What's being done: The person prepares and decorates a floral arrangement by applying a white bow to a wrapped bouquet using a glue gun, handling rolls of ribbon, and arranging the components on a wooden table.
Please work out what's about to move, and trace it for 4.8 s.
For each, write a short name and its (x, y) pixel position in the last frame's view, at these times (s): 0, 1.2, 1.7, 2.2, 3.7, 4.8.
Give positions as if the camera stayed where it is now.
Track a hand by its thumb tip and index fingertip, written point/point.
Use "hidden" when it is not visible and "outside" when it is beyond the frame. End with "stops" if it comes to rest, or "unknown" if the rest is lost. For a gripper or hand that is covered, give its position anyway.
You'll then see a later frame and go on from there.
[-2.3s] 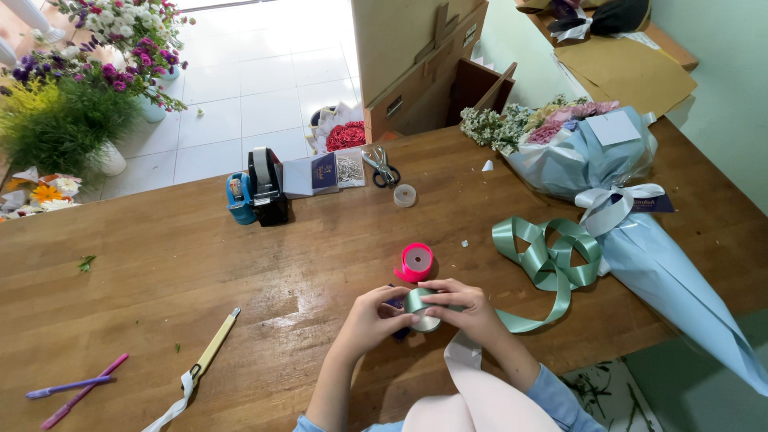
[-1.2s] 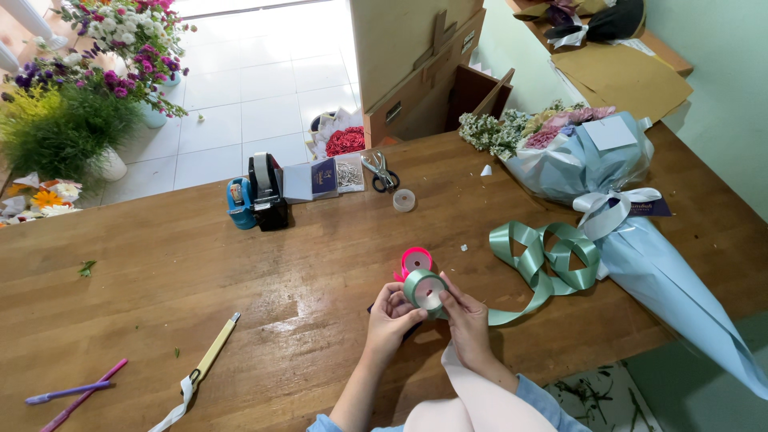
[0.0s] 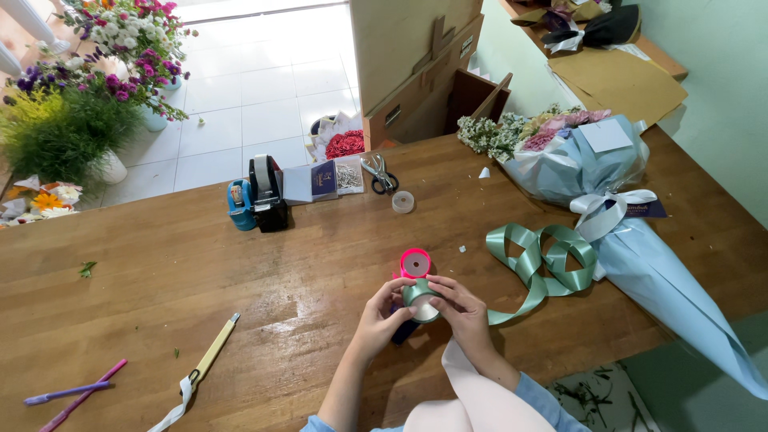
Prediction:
green satin ribbon roll: (421, 301) (417, 287) (417, 306) (421, 299) (419, 278) (423, 296)
left hand: (414, 309)/(414, 285) (406, 294)/(406, 268) (420, 312)/(423, 291) (418, 303)/(422, 280) (428, 300)/(410, 285) (419, 297)/(412, 276)
right hand: (432, 300)/(427, 286) (432, 299)/(432, 273) (429, 310)/(419, 296) (434, 294)/(427, 285) (429, 300)/(429, 267) (410, 320)/(418, 279)

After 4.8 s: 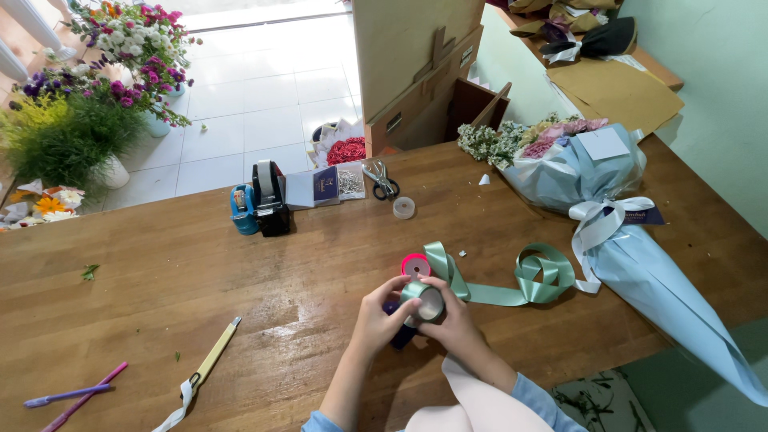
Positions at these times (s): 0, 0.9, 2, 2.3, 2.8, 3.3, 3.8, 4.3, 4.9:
green satin ribbon roll: (422, 300) (408, 308) (415, 292) (412, 294) (419, 303) (414, 298) (414, 273) (408, 262) (411, 262)
left hand: (419, 301)/(412, 280) (419, 304)/(408, 296) (403, 289)/(403, 282) (398, 292)/(400, 282) (420, 298)/(419, 284) (410, 298)/(405, 278) (402, 273)/(400, 271) (399, 268)/(394, 264) (405, 271)/(391, 256)
right hand: (410, 323)/(418, 283) (426, 324)/(411, 286) (430, 314)/(429, 272) (430, 299)/(422, 275) (432, 298)/(420, 282) (420, 297)/(417, 281) (419, 267)/(422, 257) (418, 258)/(424, 257) (413, 270)/(425, 271)

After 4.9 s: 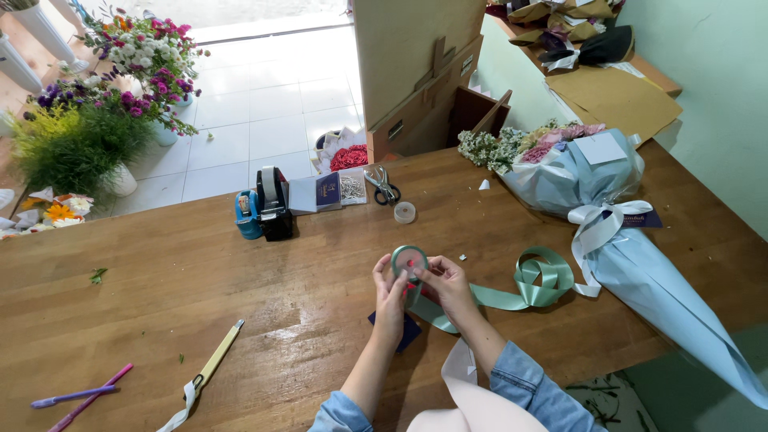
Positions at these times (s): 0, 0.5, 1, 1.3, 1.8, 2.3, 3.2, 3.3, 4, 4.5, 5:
green satin ribbon roll: (409, 263) (414, 304) (413, 302) (409, 286) (412, 267) (413, 301) (413, 282) (415, 278) (423, 262) (415, 292) (414, 274)
left hand: (403, 272)/(390, 258) (422, 295)/(420, 283) (414, 289)/(419, 279) (402, 273)/(408, 262) (394, 265)/(393, 253) (412, 295)/(414, 268) (410, 277)/(411, 262) (411, 272)/(410, 255) (414, 272)/(414, 261) (425, 291)/(426, 268) (413, 268)/(415, 249)
right hand: (411, 270)/(423, 272) (423, 303)/(432, 301) (421, 299)/(432, 299) (417, 295)/(428, 291) (413, 285)/(428, 283) (422, 308)/(433, 301) (421, 291)/(433, 292) (422, 285)/(434, 286) (430, 274)/(441, 280) (426, 293)/(436, 293) (423, 282)/(435, 284)

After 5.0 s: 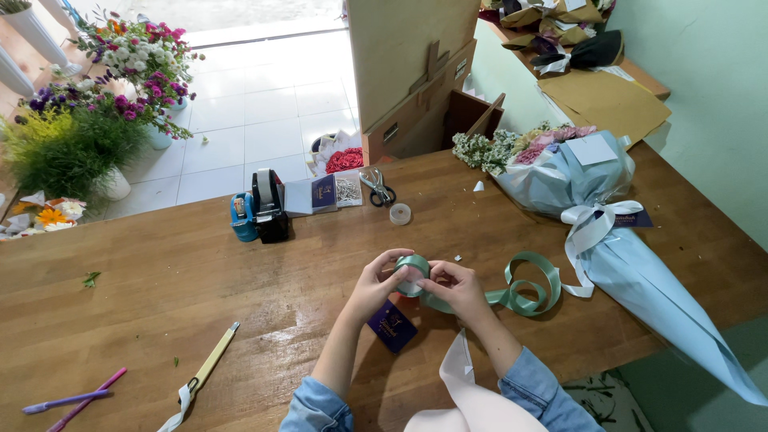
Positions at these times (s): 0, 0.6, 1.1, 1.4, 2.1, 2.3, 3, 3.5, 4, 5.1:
green satin ribbon roll: (410, 275) (414, 263) (415, 307) (414, 310) (421, 268) (424, 284) (414, 270) (413, 311) (414, 285) (418, 301)
left hand: (408, 269)/(411, 251) (400, 266)/(402, 252) (416, 301)/(415, 284) (411, 306)/(416, 288) (413, 276)/(406, 257) (425, 293)/(417, 268) (406, 267)/(404, 249) (415, 294)/(411, 271) (416, 284)/(414, 263) (421, 298)/(420, 267)
right hand: (419, 283)/(431, 285) (419, 276)/(433, 280) (427, 306)/(437, 302) (424, 306)/(433, 303) (427, 277)/(439, 282) (429, 283)/(444, 287) (418, 285)/(427, 282) (426, 309)/(434, 306) (424, 288)/(434, 287) (424, 295)/(437, 294)

